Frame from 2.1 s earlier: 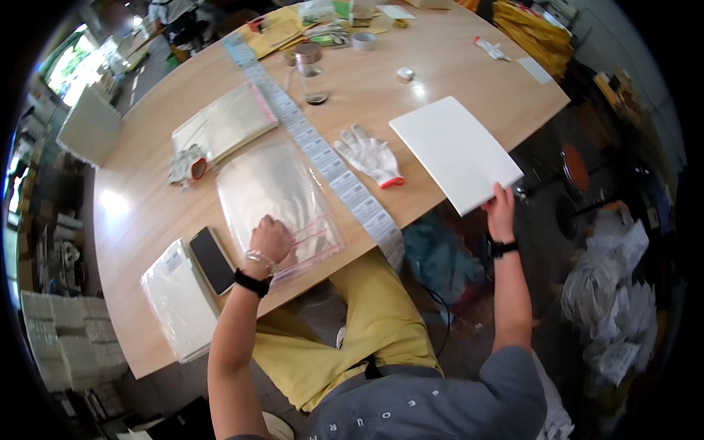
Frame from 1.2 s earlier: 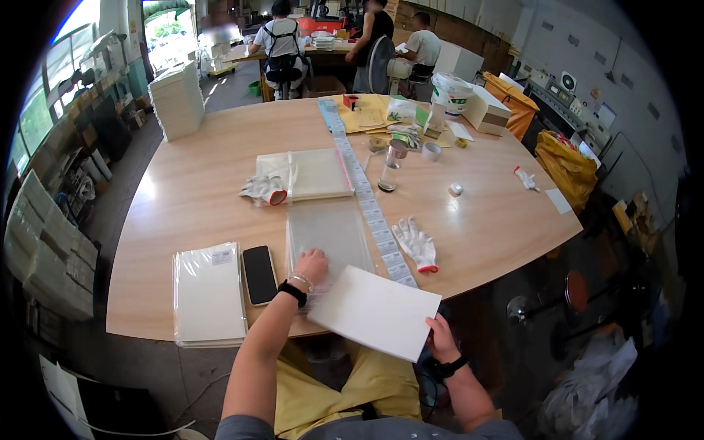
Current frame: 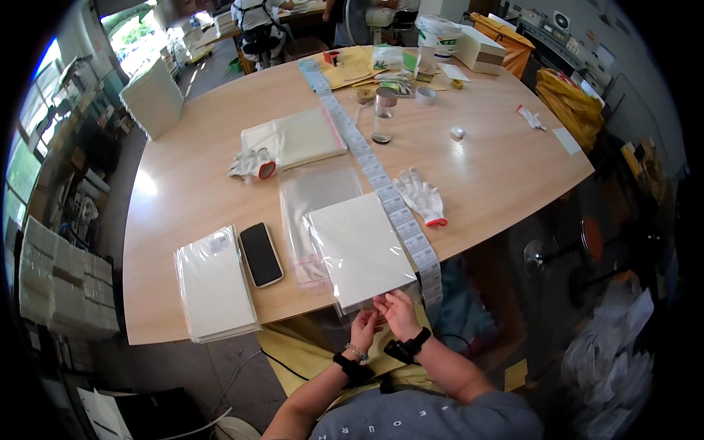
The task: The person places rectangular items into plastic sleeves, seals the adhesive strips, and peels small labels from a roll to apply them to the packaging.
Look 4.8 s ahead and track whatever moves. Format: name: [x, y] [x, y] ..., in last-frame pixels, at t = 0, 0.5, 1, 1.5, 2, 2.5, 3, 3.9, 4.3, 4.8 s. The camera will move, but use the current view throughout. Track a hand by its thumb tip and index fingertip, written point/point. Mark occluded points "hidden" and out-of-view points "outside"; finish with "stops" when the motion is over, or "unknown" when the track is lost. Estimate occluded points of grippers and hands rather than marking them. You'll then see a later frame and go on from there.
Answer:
white rectangular board: [361, 249] [360, 251] [361, 253] [361, 256] [361, 256] [361, 256] [361, 256] [357, 254] [266, 251] [217, 282]
single clear plastic sleeve: [361, 253] [361, 256] [362, 257] [361, 257] [361, 256] [361, 256] [361, 256] [357, 254] [266, 251] [217, 282]
long strip of printed labels: [371, 165] [371, 165] [371, 165] [371, 165] [371, 165] [391, 195] [369, 168] stops
small white printed label: hidden hidden hidden hidden hidden [447, 304] [398, 234] [353, 210] [267, 198] [218, 245]
left hand: [374, 315]/[376, 313] [332, 321]/[347, 322] [329, 325]/[335, 322] [337, 320]/[336, 317] [332, 318]/[327, 320] [431, 299]/[420, 308] [414, 311]/[408, 308] [345, 306]/[340, 294] [236, 320]/[229, 301] [197, 320]/[190, 309]
right hand: [391, 294]/[384, 290] [344, 328]/[347, 325] [491, 310]/[489, 307] [414, 291]/[414, 288] [446, 290]/[450, 289] [450, 314]/[447, 303] [408, 228]/[405, 227] [407, 243]/[407, 234] [328, 295]/[320, 277] [250, 311]/[254, 285]

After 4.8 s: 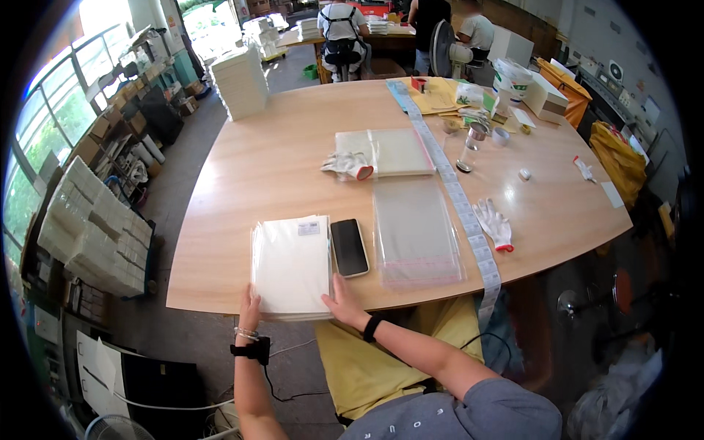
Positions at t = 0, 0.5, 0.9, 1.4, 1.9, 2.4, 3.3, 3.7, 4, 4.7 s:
white rectangular board: [292, 265] [272, 266] [266, 265] stops
single clear plastic sleeve: [292, 265] [272, 266] [266, 265] stops
long strip of printed labels: [454, 189] [454, 189] [454, 189] [447, 207] [446, 219] [432, 209] [440, 177] stops
small white printed label: [309, 229] [283, 232] stops
stack of sleeved white boards: [293, 271] [273, 269] stops
length of empty blue label backing: hidden hidden hidden [457, 337] [474, 346] [465, 386] [618, 296] [586, 281] [501, 322] hidden
left hand: [258, 298]/[251, 285] [231, 301]/[224, 291] [352, 310]/[353, 303] [488, 319]/[492, 314] [492, 326]/[493, 326] [484, 310]/[490, 308] [482, 351]/[485, 347] [472, 360]/[476, 355] [425, 359]/[430, 349] [399, 309]/[394, 294]
right hand: [322, 299]/[332, 275] [303, 302]/[312, 279] [489, 344]/[491, 342] [477, 322]/[476, 319] [493, 331]/[489, 330] [479, 385]/[483, 383] [642, 290]/[641, 289] [605, 291]/[605, 289] [530, 337]/[531, 338] [448, 250]/[444, 242]

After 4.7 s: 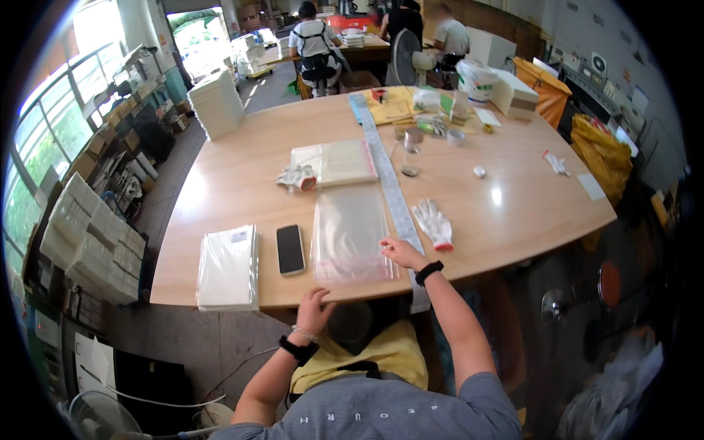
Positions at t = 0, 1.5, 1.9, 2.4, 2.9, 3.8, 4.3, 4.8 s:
thin stack of clear plastic sleeves: [353, 233] [358, 251] [356, 252] [358, 254] [357, 243] stops
left hand: [333, 307]/[327, 292] [337, 263]/[320, 244] [336, 266]/[318, 248] [332, 255]/[320, 244] [336, 221]/[336, 212] [355, 187]/[357, 184] [352, 177]/[352, 177] [354, 178]/[354, 177]
right hand: [384, 252]/[383, 245] [366, 216]/[364, 206] [370, 213]/[367, 206] [391, 222]/[389, 218] [409, 239]/[402, 236] [411, 196]/[408, 196] [382, 176]/[381, 176] [374, 175]/[371, 169]

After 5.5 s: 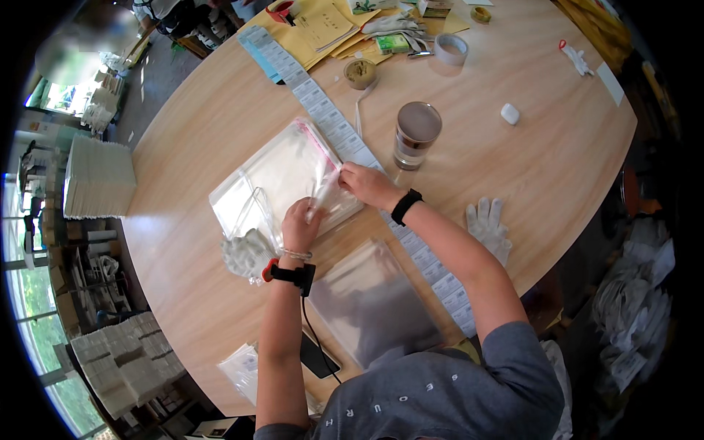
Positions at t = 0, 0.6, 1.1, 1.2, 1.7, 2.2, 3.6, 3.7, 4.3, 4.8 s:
thick bunch of clear plastic sleeves: [283, 180] [282, 180] [280, 181] [280, 183] [292, 189] [327, 199] [390, 289] [375, 290] [372, 292] [371, 295]
left hand: [318, 208]/[311, 202] [321, 212]/[313, 201] [326, 213]/[318, 199] [326, 211]/[320, 199] [317, 229]/[309, 212] [312, 278]/[326, 273] [378, 345]/[367, 338] [401, 347]/[395, 340] [412, 356]/[409, 341] [402, 357]/[409, 345]
right hand: [343, 186]/[343, 182] [338, 186]/[337, 180] [346, 193]/[342, 191] [343, 193]/[339, 191] [343, 174]/[339, 168] [376, 203]/[371, 191] [431, 330]/[427, 320] [428, 331]/[425, 322] [426, 338]/[422, 327] [488, 309]/[488, 309]

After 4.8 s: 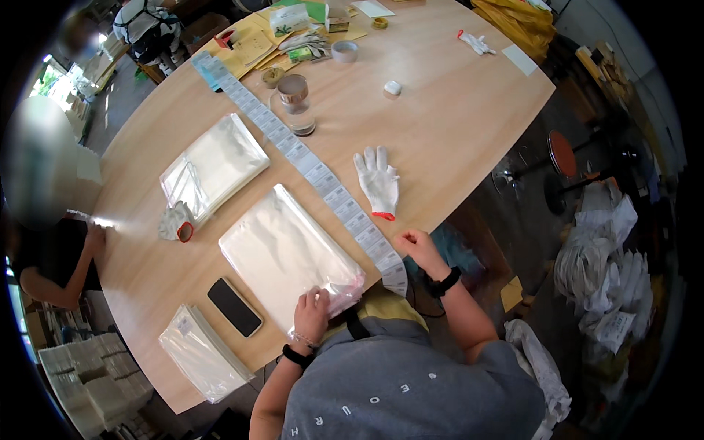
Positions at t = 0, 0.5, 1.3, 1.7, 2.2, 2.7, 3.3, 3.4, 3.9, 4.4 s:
long strip of printed labels: [315, 172] [306, 174] [253, 144] stops
left hand: [323, 311]/[325, 293] [325, 310]/[325, 293] [328, 326]/[304, 306] [321, 332]/[293, 313] [277, 283]/[251, 273] [293, 294]/[291, 275] [294, 318]/[269, 302] [296, 320]/[269, 304] [315, 331]/[290, 311] [305, 344]/[278, 323]
right hand: [394, 244]/[397, 249] [404, 282]/[403, 277] [274, 201]/[268, 193] [282, 204]/[281, 201] [312, 206]/[311, 205] [311, 262]/[299, 265] [354, 269]/[356, 266] [350, 262]/[351, 258] [287, 207]/[278, 206] [359, 268]/[360, 266]

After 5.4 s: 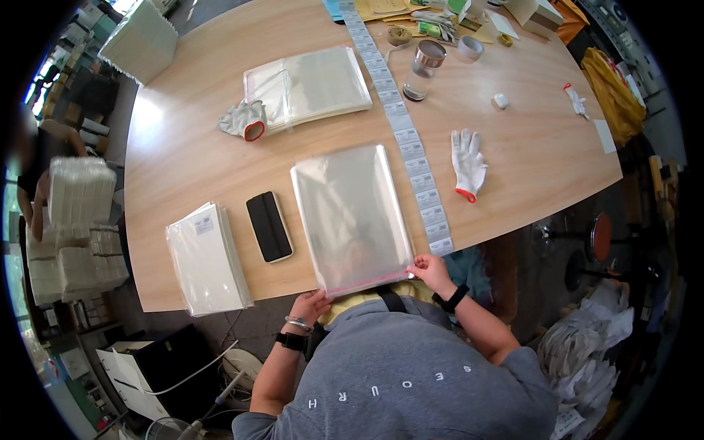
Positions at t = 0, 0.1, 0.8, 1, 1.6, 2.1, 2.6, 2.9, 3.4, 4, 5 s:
long strip of printed labels: [404, 132] [404, 132] [404, 132] [404, 132] [404, 132] [391, 120] [392, 114] [399, 112] [379, 83] [268, 95] [266, 105]
thick bunch of clear plastic sleeves: [352, 219] [353, 222] [353, 219] [353, 217] [356, 203] stops
small white printed label: hidden hidden hidden hidden hidden hidden hidden hidden hidden [317, 219] [350, 231]
left hand: [321, 292]/[326, 291] [323, 294]/[326, 292] [328, 299]/[331, 297] [321, 301]/[327, 298] [369, 252]/[370, 250] [380, 245]/[382, 241] [371, 240]/[375, 235] [380, 246]/[383, 233] [371, 217]/[374, 211] [300, 189]/[303, 185] [325, 210]/[326, 208]
right hand: [409, 268]/[413, 266] [410, 271]/[414, 268] [416, 273]/[419, 273] [425, 275]/[427, 274] [453, 263]/[458, 259] [440, 253]/[438, 257] [429, 252]/[445, 239] [458, 206]/[451, 197] [393, 102]/[379, 107] [340, 207]/[348, 200] [374, 222]/[371, 218]

